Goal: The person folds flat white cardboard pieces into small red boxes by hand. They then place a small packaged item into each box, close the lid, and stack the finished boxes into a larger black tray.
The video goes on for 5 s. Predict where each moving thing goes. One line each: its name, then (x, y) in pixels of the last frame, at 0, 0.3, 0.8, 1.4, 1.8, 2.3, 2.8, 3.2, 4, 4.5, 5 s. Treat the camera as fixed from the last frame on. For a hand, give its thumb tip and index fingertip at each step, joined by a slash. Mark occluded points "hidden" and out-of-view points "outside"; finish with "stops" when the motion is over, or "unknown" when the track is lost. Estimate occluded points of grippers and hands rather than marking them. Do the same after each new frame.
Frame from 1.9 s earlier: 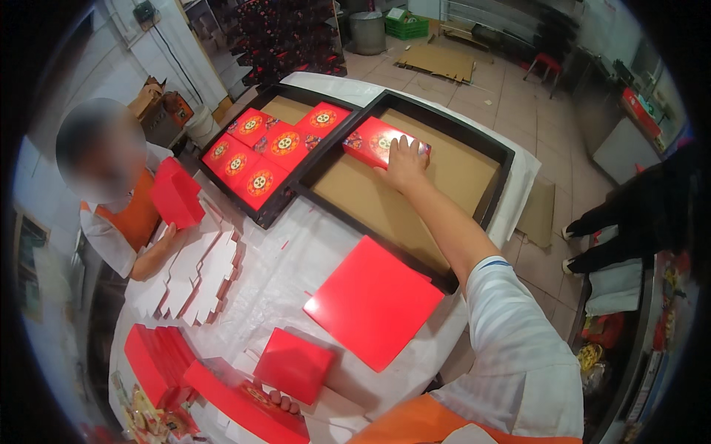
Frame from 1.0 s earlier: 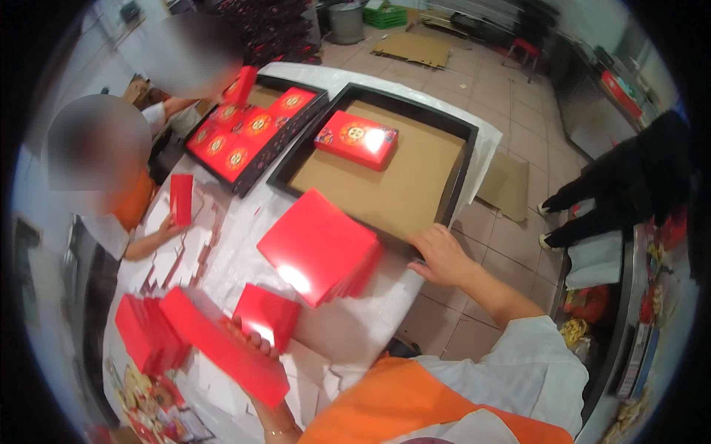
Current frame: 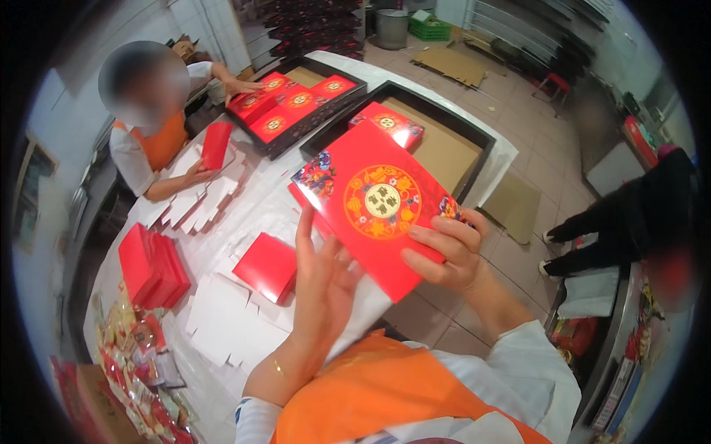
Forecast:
rectangular red box with floral corners: (380, 204) (348, 211) (383, 268) (440, 151) (435, 151) (420, 145) (417, 144) (417, 170) stops
square red box with gold emblem: (336, 192) (336, 192) (336, 192) (336, 192) (336, 192) (336, 192) (336, 192) (337, 199) (304, 236) (289, 228) (325, 195)
left hand: (336, 247)/(320, 207) (313, 219)/(299, 192) (350, 232)/(345, 184) (242, 299)/(243, 285) (246, 295)/(248, 282) (254, 291)/(259, 280) (260, 292)/(264, 283) (288, 264)/(286, 249) (260, 262)/(258, 238) (279, 258)/(242, 222) (314, 237)/(262, 203)
right hand: (412, 247)/(408, 255) (434, 235)/(419, 232) (415, 229)/(397, 166) (461, 153)/(482, 139) (453, 154)/(480, 146) (439, 159)/(464, 149) (421, 173)/(427, 159) (395, 223)/(394, 210) (362, 260)/(352, 210) (352, 251)/(354, 193) (370, 217)/(371, 185)

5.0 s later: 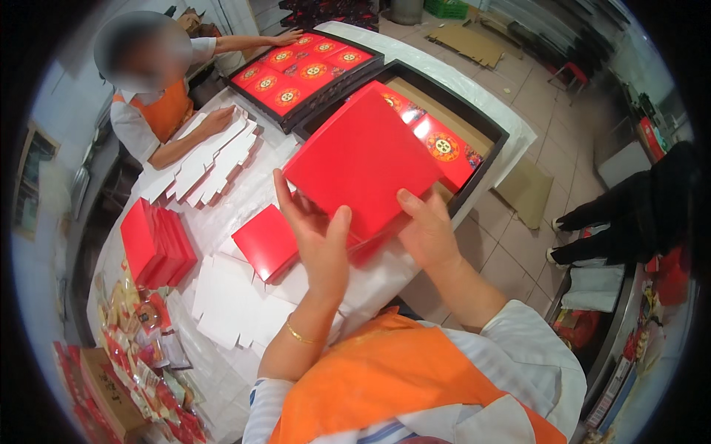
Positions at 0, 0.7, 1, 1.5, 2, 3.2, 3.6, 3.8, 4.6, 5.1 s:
square red box with gold emblem: (362, 164) (370, 121) (363, 118) (348, 127) (340, 128) stops
square red box with gold emblem: hidden (340, 212) (340, 212) (340, 212) (340, 212) (386, 231) (376, 223) (367, 217) (392, 162) (392, 167)
left hand: (340, 210)/(284, 171) (298, 238)/(283, 208) (294, 195)/(282, 162) (290, 177)/(283, 156) (312, 136)/(298, 130) (323, 278)/(300, 216) (328, 252)/(318, 207) (321, 231)/(308, 191) (314, 133)/(297, 120) (315, 141)/(293, 124)
right hand: (401, 192)/(402, 158) (397, 146)/(387, 134) (401, 143)/(389, 130) (362, 151)/(351, 131) (355, 158)/(336, 138) (400, 242)/(412, 250) (404, 228)/(406, 222) (434, 196)/(427, 172) (413, 164)/(423, 152) (412, 178)/(416, 151)

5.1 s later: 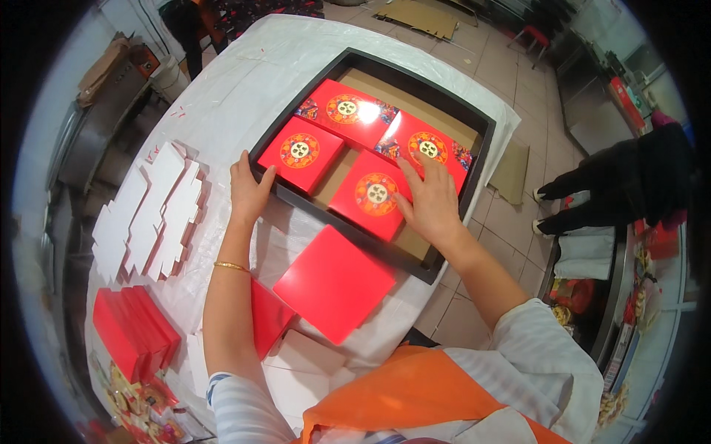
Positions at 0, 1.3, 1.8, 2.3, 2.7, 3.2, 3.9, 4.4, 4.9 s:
black cardboard-lined tray: (372, 155) (372, 155) (372, 155) (372, 155) (374, 158) (375, 167) (376, 162) (378, 125) (383, 108)
rectangular red box with floral corners: (427, 149) (427, 149) (427, 149) (427, 149) (427, 149) (425, 165) (448, 144) stops
square red box with gold emblem: (375, 194) (437, 94) stops
square red box with gold emblem: (333, 283) (318, 302) (419, 233) (418, 209) (418, 213) (474, 109) stops
left hand: (274, 168)/(244, 151) (292, 301)/(245, 278) (326, 332)/(283, 301) (292, 236)/(272, 193) (270, 171)/(232, 156) (286, 179)/(279, 174) (264, 166)/(239, 159) (293, 178)/(275, 178) (395, 265)/(399, 242)
right hand: (399, 200)/(401, 167) (373, 292)/(361, 250) (458, 232)/(442, 222) (438, 228)/(431, 197) (428, 224)/(424, 205) (405, 134)/(407, 117) (398, 216)/(394, 169) (465, 204)/(451, 192) (344, 159)/(337, 139)

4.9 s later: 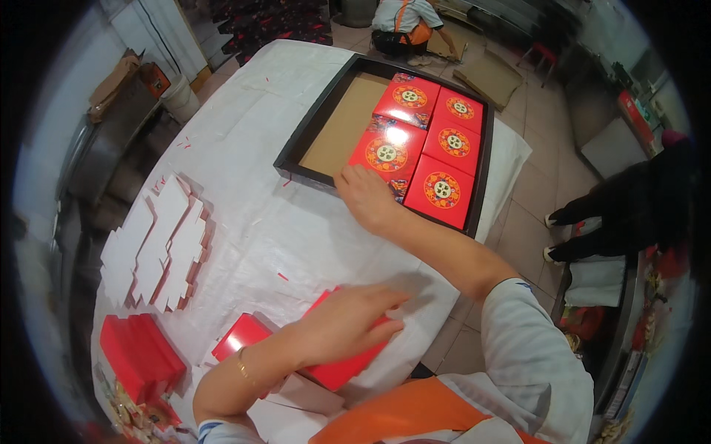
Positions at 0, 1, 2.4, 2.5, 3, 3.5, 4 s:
black cardboard-lined tray: (391, 144) (404, 168) (407, 186) stops
square red box with gold emblem: (342, 346) (342, 346) (321, 355) (319, 366) (338, 373) (407, 270) (380, 339)
left hand: (397, 325)/(403, 300) (303, 398)/(305, 380) (321, 380)/(278, 357) (315, 388)/(269, 364) (300, 376)/(283, 332) (325, 348)/(321, 319) (331, 331)/(326, 305)
right hand: (350, 202)/(342, 180) (425, 266)/(417, 239) (348, 345)/(342, 302) (349, 349)/(342, 308) (367, 351)/(352, 316) (438, 260)/(431, 238) (407, 377)/(399, 384)

